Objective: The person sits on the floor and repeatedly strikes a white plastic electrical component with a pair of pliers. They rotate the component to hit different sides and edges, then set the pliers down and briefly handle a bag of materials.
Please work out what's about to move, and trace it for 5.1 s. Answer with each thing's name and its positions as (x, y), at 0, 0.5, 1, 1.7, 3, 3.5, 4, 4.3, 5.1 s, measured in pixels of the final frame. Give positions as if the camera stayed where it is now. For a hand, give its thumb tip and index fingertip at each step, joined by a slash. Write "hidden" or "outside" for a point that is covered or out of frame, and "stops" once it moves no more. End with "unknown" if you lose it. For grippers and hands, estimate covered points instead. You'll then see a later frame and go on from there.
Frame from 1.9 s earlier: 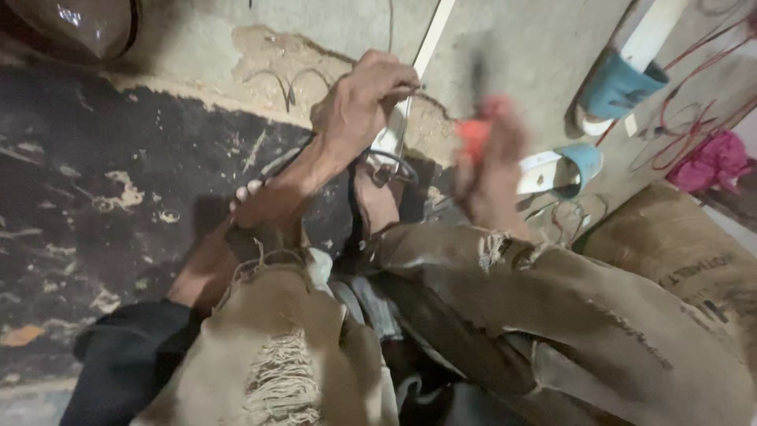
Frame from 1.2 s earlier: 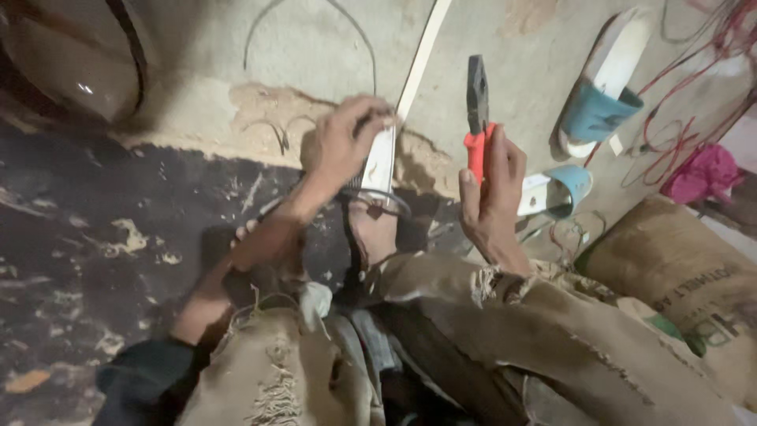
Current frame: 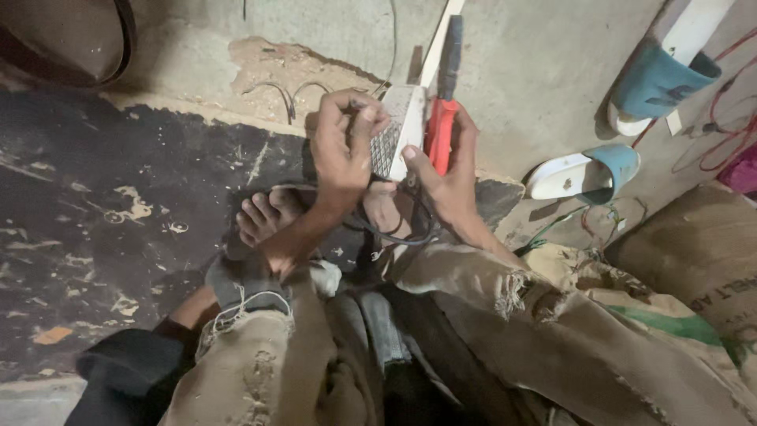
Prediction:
red-handled pliers: (445, 101) (434, 90) (433, 91) (472, 110) (477, 113) (472, 93) (453, 92) (476, 94) (478, 95)
white plastic foot pedal with cord: (395, 133) (399, 128) (398, 129) (394, 141) (394, 133) (392, 132) (404, 133) (426, 141) (427, 140)
thin metal punch: (381, 116) (395, 83) (417, 81) (427, 88) (405, 85) (395, 74) hidden hidden hidden
left hand: (369, 111)/(366, 104) (392, 89)/(388, 79) (414, 84)/(408, 74) (401, 95)/(412, 82) (403, 91)/(399, 79) (396, 83)/(392, 73) (374, 90)/(370, 84) (374, 94)/(375, 92) (374, 100)/(386, 91)
right hand: (405, 146)/(449, 99) (401, 145)/(445, 99) (396, 140)/(449, 99) (442, 150)/(488, 115) (465, 146)/(495, 115) (430, 140)/(462, 105) (425, 146)/(451, 99) (449, 155)/(450, 104) (451, 158)/(456, 102)

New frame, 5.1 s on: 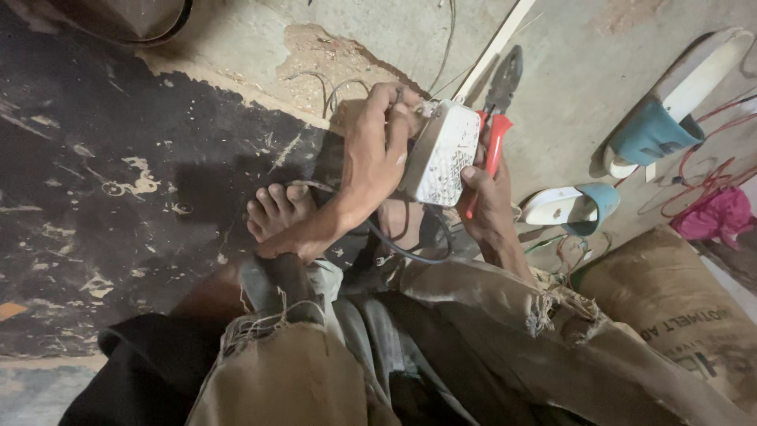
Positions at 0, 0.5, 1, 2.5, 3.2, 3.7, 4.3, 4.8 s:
red-handled pliers: (496, 118) (494, 105) (479, 98) (456, 123) (493, 134) (511, 126) (540, 139) (508, 133)
white plastic foot pedal with cord: (444, 154) (440, 150) (437, 138) (417, 135) (424, 143) (430, 149) stops
left hand: (401, 107)/(413, 100) (401, 132)/(416, 115) (404, 131)/(411, 117) unknown
right hand: (464, 174)/(471, 120) (461, 159)/(498, 116) (436, 148)/(486, 111) (415, 127)/(465, 106) (473, 173)/(521, 120) (492, 179)/(532, 128) (493, 167)/(511, 139) (522, 163)/(531, 139)

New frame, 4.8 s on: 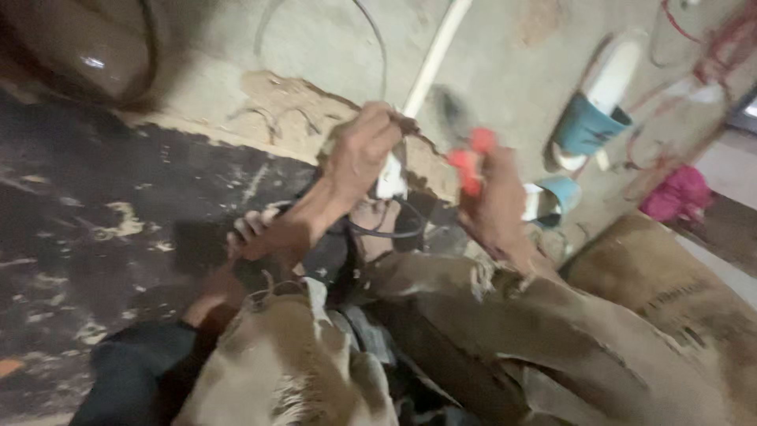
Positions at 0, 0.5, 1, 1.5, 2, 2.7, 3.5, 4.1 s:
red-handled pliers: (466, 142) (442, 146) (481, 162) (480, 142) (460, 125) (433, 137) (424, 126) (421, 116)
thin metal punch: hidden hidden hidden (378, 114) (386, 120) (386, 120) (371, 135) hidden
left hand: (394, 135)/(409, 125) (396, 145)/(409, 126) (396, 139)/(404, 132) (380, 122)/(383, 115) (385, 126)/(390, 117) (374, 136)/(386, 127) (360, 131)/(367, 125) (391, 123)/(394, 111)
right hand: (482, 166)/(488, 145) (466, 174)/(472, 154) (467, 177)/(480, 152) (459, 189)/(494, 138) (451, 179)/(477, 127) (445, 186)/(464, 128) (391, 169)/(404, 135) (387, 161)/(401, 132)

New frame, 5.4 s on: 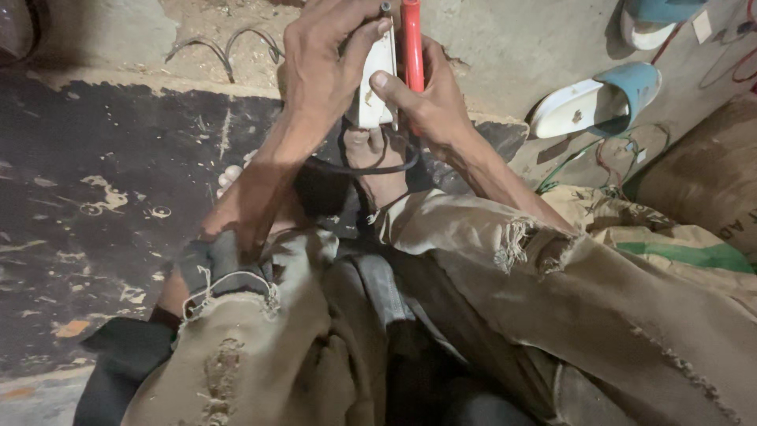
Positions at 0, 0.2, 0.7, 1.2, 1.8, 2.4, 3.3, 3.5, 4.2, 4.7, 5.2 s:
red-handled pliers: (412, 30) (421, 32) (516, 41) (446, 50) (476, 5) (476, 13) stops
white plastic foot pedal with cord: (376, 76) (379, 80) (383, 91) (385, 91) (380, 87) (376, 78) (354, 90) (352, 93) (355, 109) (365, 120) (342, 127)
thin metal punch: (386, 8) (397, 17) (394, 24) (392, 31) (373, 28) hidden hidden hidden outside stops
left hand: (380, 25)/(379, 7) (381, 33)/(387, 11) (380, 52)/(394, 28) (379, 54)/(387, 41) (372, 36)/(375, 20) (310, 21)/(318, 3) (361, 142)/(342, 60) (352, 143)/(331, 57) (356, 165)/(338, 97) (365, 178)/(357, 158) (365, 172)/(312, 60)
right hand: (383, 83)/(403, 42) (403, 82)/(427, 30) (470, 109)/(481, 53) (477, 111)/(496, 44) (447, 78)/(487, 19) (379, 97)/(391, 46) (340, 98)/(381, 58) (342, 108)/(381, 51) (382, 148)/(372, 54) (397, 142)/(384, 73) (364, 153)/(365, 106)

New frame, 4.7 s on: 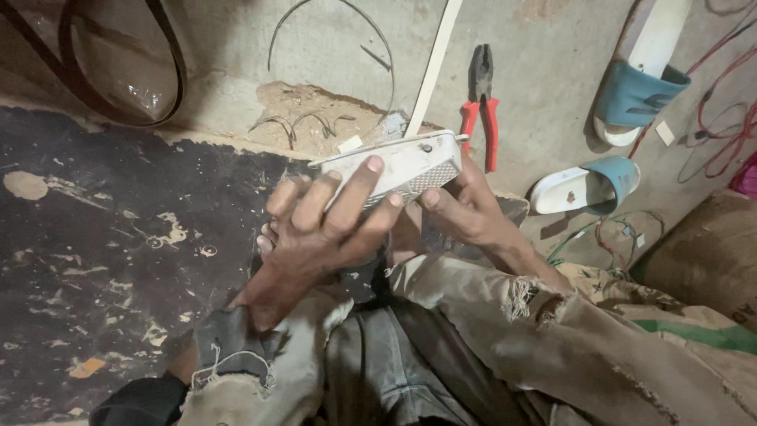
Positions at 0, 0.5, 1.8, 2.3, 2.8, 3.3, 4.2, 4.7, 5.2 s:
red-handled pliers: (480, 104) (480, 104) (480, 104) (480, 104) (480, 104) (480, 104) (480, 104) (482, 106) (440, 169)
white plastic foot pedal with cord: (393, 170) (373, 179) (364, 194) (362, 184) (377, 177) (373, 153) (358, 163) (361, 148) (366, 148)
left hand: (390, 218)/(387, 193) (389, 218)/(353, 128) (365, 222)/(347, 142) (334, 183)/(346, 135) (374, 208)/(361, 154) (349, 183)/(348, 140) (358, 181)/(337, 163) (358, 168)/(341, 159) (358, 173)/(345, 159)
right hand: (418, 191)/(408, 141) (390, 200)/(392, 164) (379, 227)/(388, 154) (371, 217)/(365, 145) (371, 206)/(373, 142) (392, 174)/(404, 123) (404, 163)/(396, 141) (469, 162)/(493, 119) (468, 203)/(459, 160)

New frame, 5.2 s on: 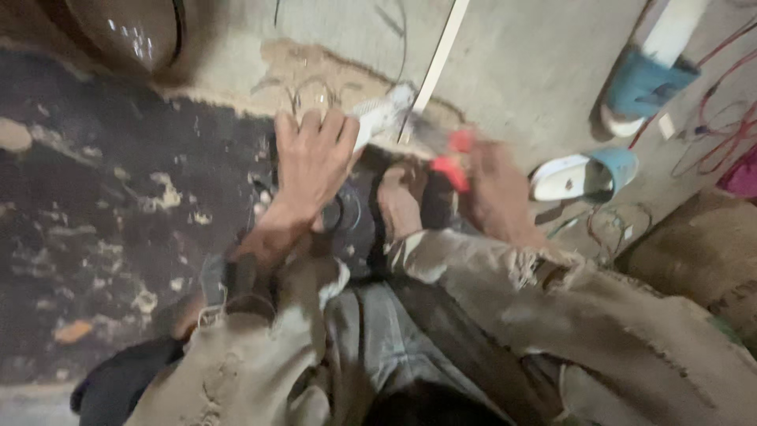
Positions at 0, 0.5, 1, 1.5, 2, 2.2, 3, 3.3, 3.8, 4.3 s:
red-handled pliers: (442, 148) (496, 102) (456, 89) stops
white plastic foot pedal with cord: (369, 122) (366, 123) (361, 156) (348, 163) (361, 146) (372, 143) (394, 114) (416, 104) (357, 134) (354, 136)
thin metal punch: (389, 21) (389, 21) (389, 21) (389, 21) (389, 21) (389, 21) (389, 21) (389, 21) (326, 85) (340, 98)
left hand: (359, 147)/(348, 131) (358, 146)/(344, 129) (358, 155)/(344, 122) (341, 159)/(333, 110) (357, 156)/(338, 122) (360, 167)/(355, 126) (373, 182)/(369, 148) (357, 81)/(369, 57) (310, 78)/(305, 54) (324, 98)/(326, 91)
right hand: (466, 185)/(462, 141) (479, 142)/(508, 91) (416, 144)/(415, 109) (388, 158)/(384, 120) (371, 167)/(366, 130) (359, 162)/(364, 131) (379, 143)/(385, 116) (397, 136)/(428, 96) (364, 167)/(384, 140) (357, 161)/(378, 133)

